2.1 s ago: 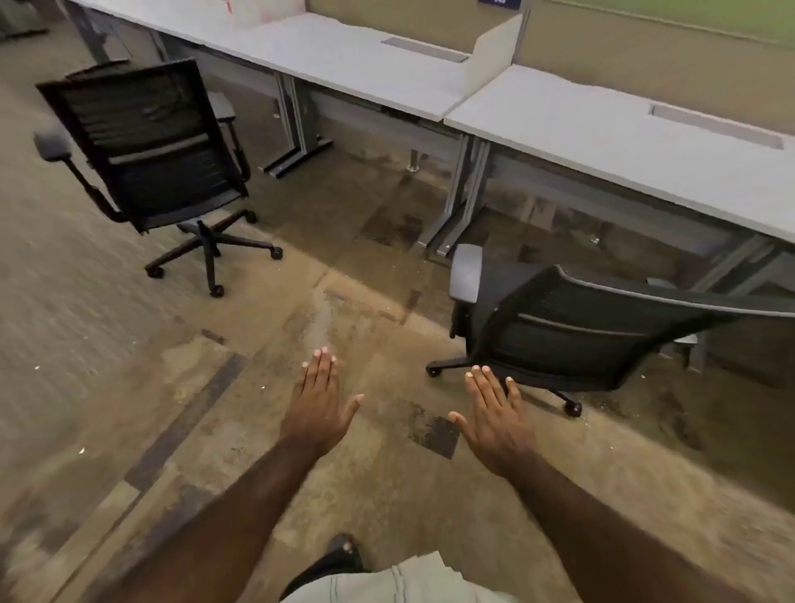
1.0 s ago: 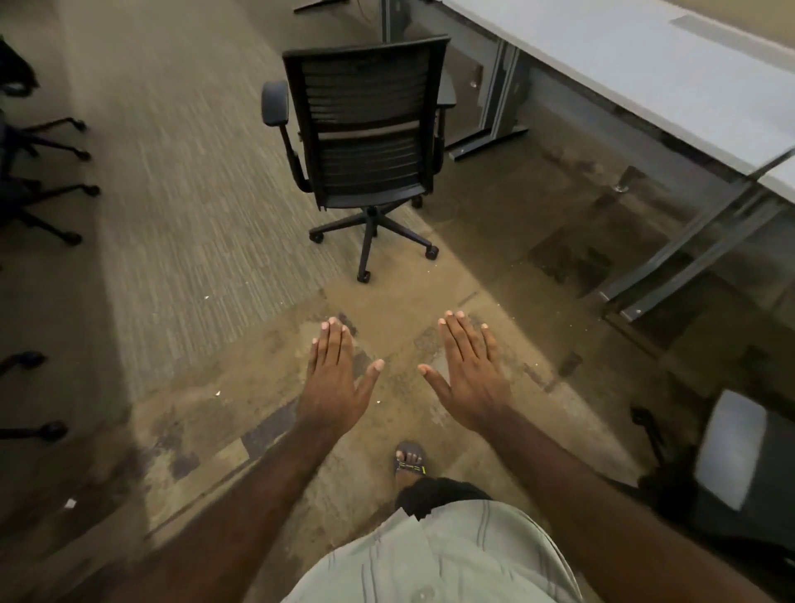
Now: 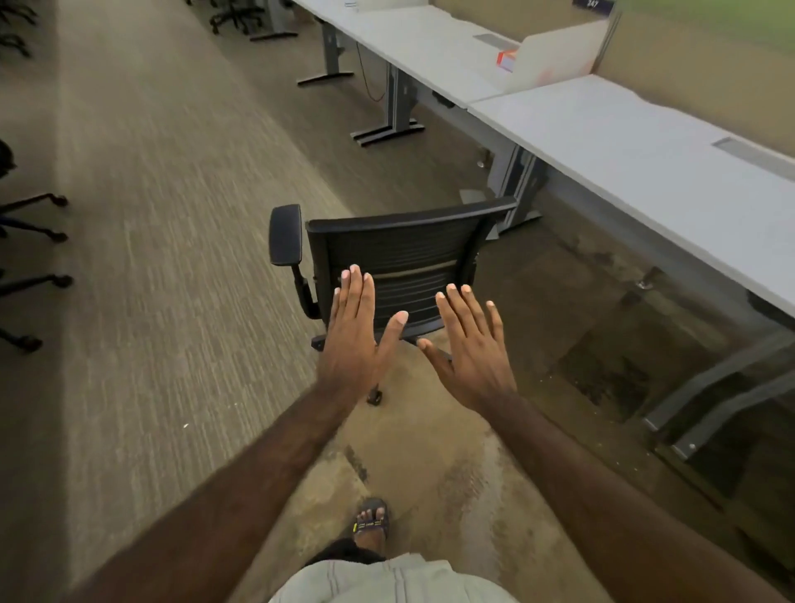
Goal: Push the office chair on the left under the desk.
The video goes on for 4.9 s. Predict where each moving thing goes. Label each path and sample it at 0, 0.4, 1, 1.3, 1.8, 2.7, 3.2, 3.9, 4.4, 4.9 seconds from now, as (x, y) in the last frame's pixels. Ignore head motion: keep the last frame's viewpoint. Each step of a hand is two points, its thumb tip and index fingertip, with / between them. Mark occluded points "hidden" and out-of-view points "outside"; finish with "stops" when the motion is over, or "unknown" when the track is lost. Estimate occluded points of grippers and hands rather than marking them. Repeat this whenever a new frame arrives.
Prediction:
black mesh-back office chair: (395, 276) (395, 276) (398, 279) (408, 283) (417, 305) (474, 383) (486, 376) (518, 313) (548, 279) (583, 242)
left hand: (401, 310)/(365, 270) (381, 231)/(357, 194) (390, 239)/(367, 228) (416, 244)/(377, 241) (456, 291)/(411, 280) (553, 414)/(498, 384) (562, 393)/(508, 360) (559, 294)/(521, 274) (587, 237)/(555, 226) (618, 198)/(589, 189)
right hand: (424, 333)/(443, 290) (426, 233)/(451, 193) (459, 241)/(474, 212) (475, 243)/(483, 227) (518, 259)/(518, 262) (659, 372)/(638, 371) (670, 366)/(648, 364) (634, 295)/(642, 301) (635, 252)/(669, 243) (661, 209)/(707, 192)

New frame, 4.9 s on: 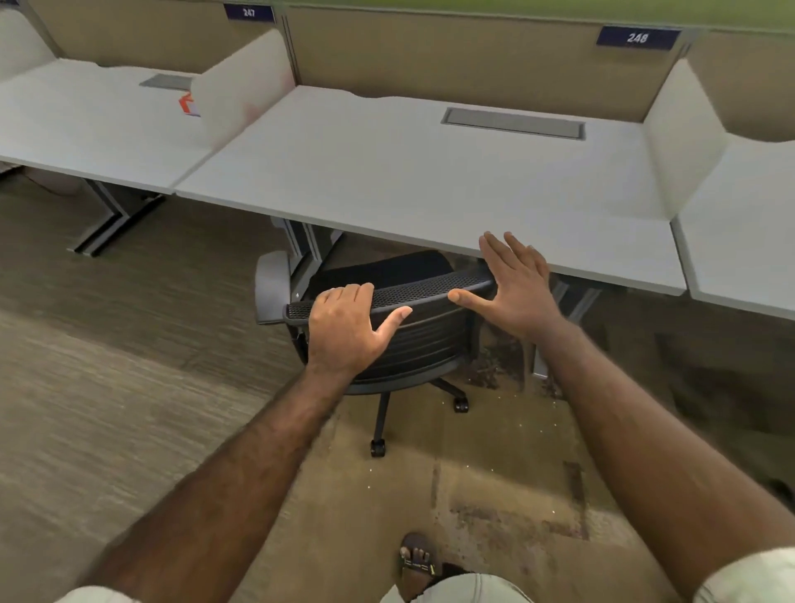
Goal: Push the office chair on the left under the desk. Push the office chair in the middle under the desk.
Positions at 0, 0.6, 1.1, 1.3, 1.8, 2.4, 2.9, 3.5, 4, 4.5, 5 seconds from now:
black mesh-back office chair: (397, 326) (398, 307) (410, 310) (394, 297) stops
left hand: (403, 306)/(365, 297) (385, 260)/(359, 242) (394, 301)/(383, 256) (434, 350)/(433, 296) (572, 561)/(594, 492) outside outside unknown
right hand: (453, 289)/(482, 236) (442, 248)/(474, 207) (439, 280)/(473, 254) (463, 336)/(500, 313) (614, 578)/(684, 579) outside unknown

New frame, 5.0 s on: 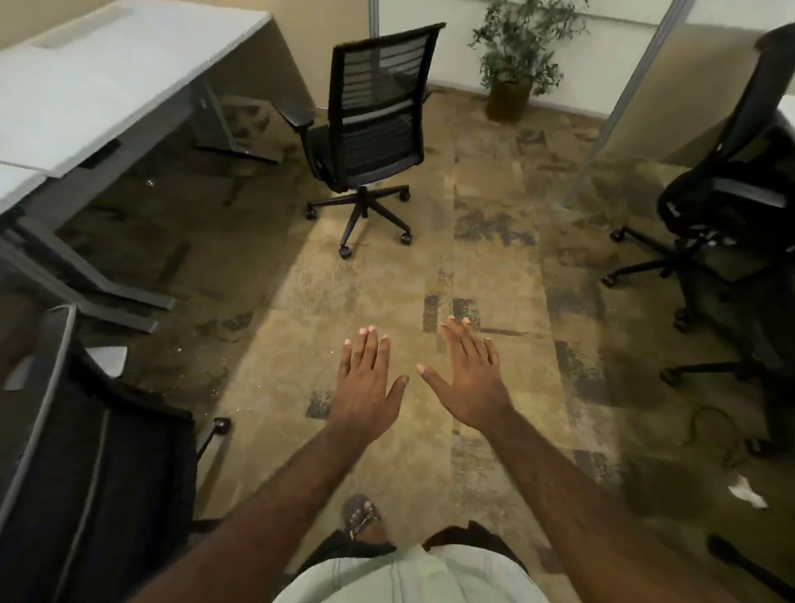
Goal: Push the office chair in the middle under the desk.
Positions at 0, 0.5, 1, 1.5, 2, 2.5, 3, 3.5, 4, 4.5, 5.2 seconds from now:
black mesh-back office chair: (87, 479) (87, 479) (87, 479) (87, 479) (83, 502) (35, 514) outside outside outside outside outside
left hand: (404, 373)/(380, 334) (335, 344)/(300, 322) (269, 424)/(203, 437) (88, 526)/outside (35, 514)/outside outside outside outside outside outside outside
right hand: (422, 362)/(446, 322) (342, 319)/(340, 287) (256, 375)/(223, 340) (133, 445)/(63, 380) (9, 398)/outside outside outside outside outside outside outside

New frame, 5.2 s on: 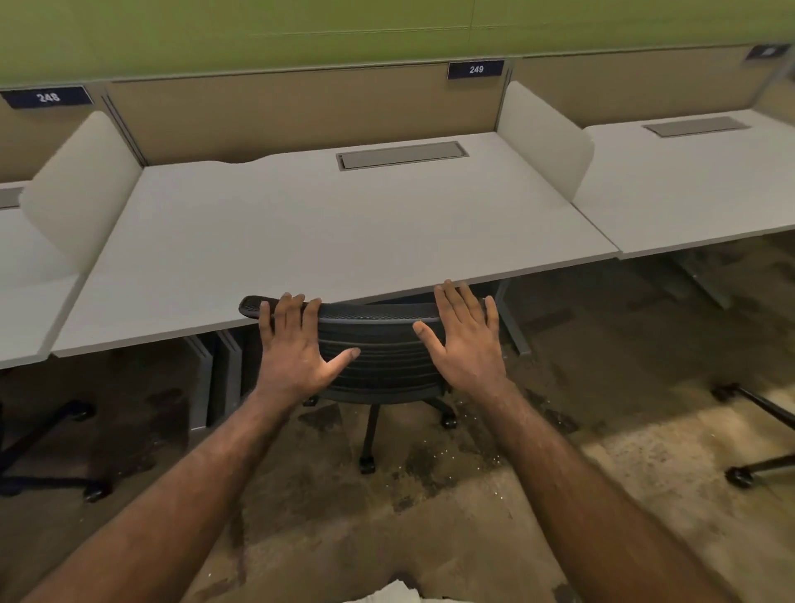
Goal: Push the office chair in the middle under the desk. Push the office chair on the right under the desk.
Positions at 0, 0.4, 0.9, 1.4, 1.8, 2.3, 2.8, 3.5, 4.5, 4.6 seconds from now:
black mesh-back office chair: (375, 351) (439, 358) stops
left hand: (355, 351)/(314, 305) (409, 392)/(380, 326) (536, 552)/(532, 461) outside outside outside outside outside outside outside
right hand: (419, 321)/(444, 282) (433, 389)/(460, 347) (566, 577)/(619, 546) outside outside outside outside outside outside outside

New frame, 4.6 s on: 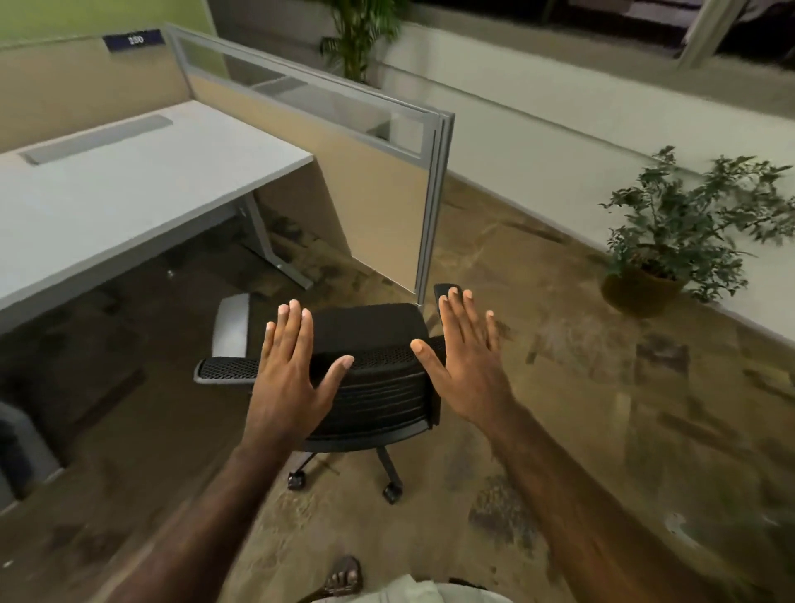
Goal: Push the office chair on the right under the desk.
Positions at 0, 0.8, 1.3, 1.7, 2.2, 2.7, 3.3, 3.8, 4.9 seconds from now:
black mesh-back office chair: (354, 379) (353, 386) (345, 380) (322, 358) (261, 331) (213, 314) (162, 283) (140, 263) (91, 259)
left hand: (345, 358)/(303, 309) (338, 385)/(304, 374) (321, 370)/(288, 355) (281, 340)/(255, 332) (195, 302)/(177, 301) (140, 271)/(127, 274) (99, 242)/(81, 242) (87, 234)/(68, 233) outside
right hand: (420, 341)/(448, 295) (420, 334)/(427, 296) (401, 313)/(403, 280) (365, 284)/(361, 265) (265, 279)/(276, 249) (196, 276)/(208, 236) (143, 251)/(159, 207) (129, 243)/(142, 199) outside

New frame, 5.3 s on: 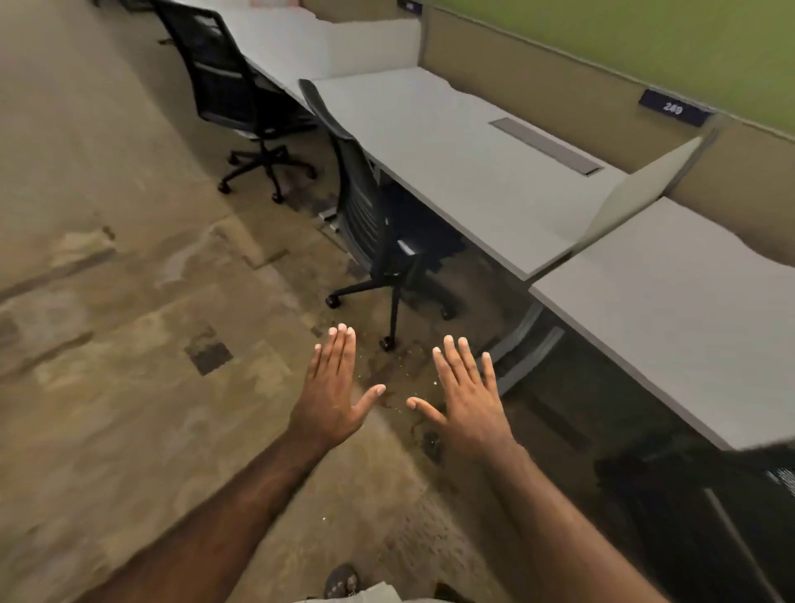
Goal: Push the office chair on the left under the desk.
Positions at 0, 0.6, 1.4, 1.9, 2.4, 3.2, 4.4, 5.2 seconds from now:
black mesh-back office chair: (236, 93) (236, 93) (236, 93) (236, 93) (236, 93) (236, 93) (228, 99) (227, 107)
left hand: (367, 382)/(332, 331) (251, 329)/(207, 300) (179, 212)/(140, 199) (127, 147)/(92, 131) (104, 104)/(75, 88) (76, 44)/(59, 30) outside outside
right hand: (398, 389)/(424, 342) (270, 317)/(291, 279) (193, 202)/(209, 185) (141, 135)/(160, 124) (117, 91)/(138, 85) (76, 28)/(101, 26) outside outside/(171, 12)

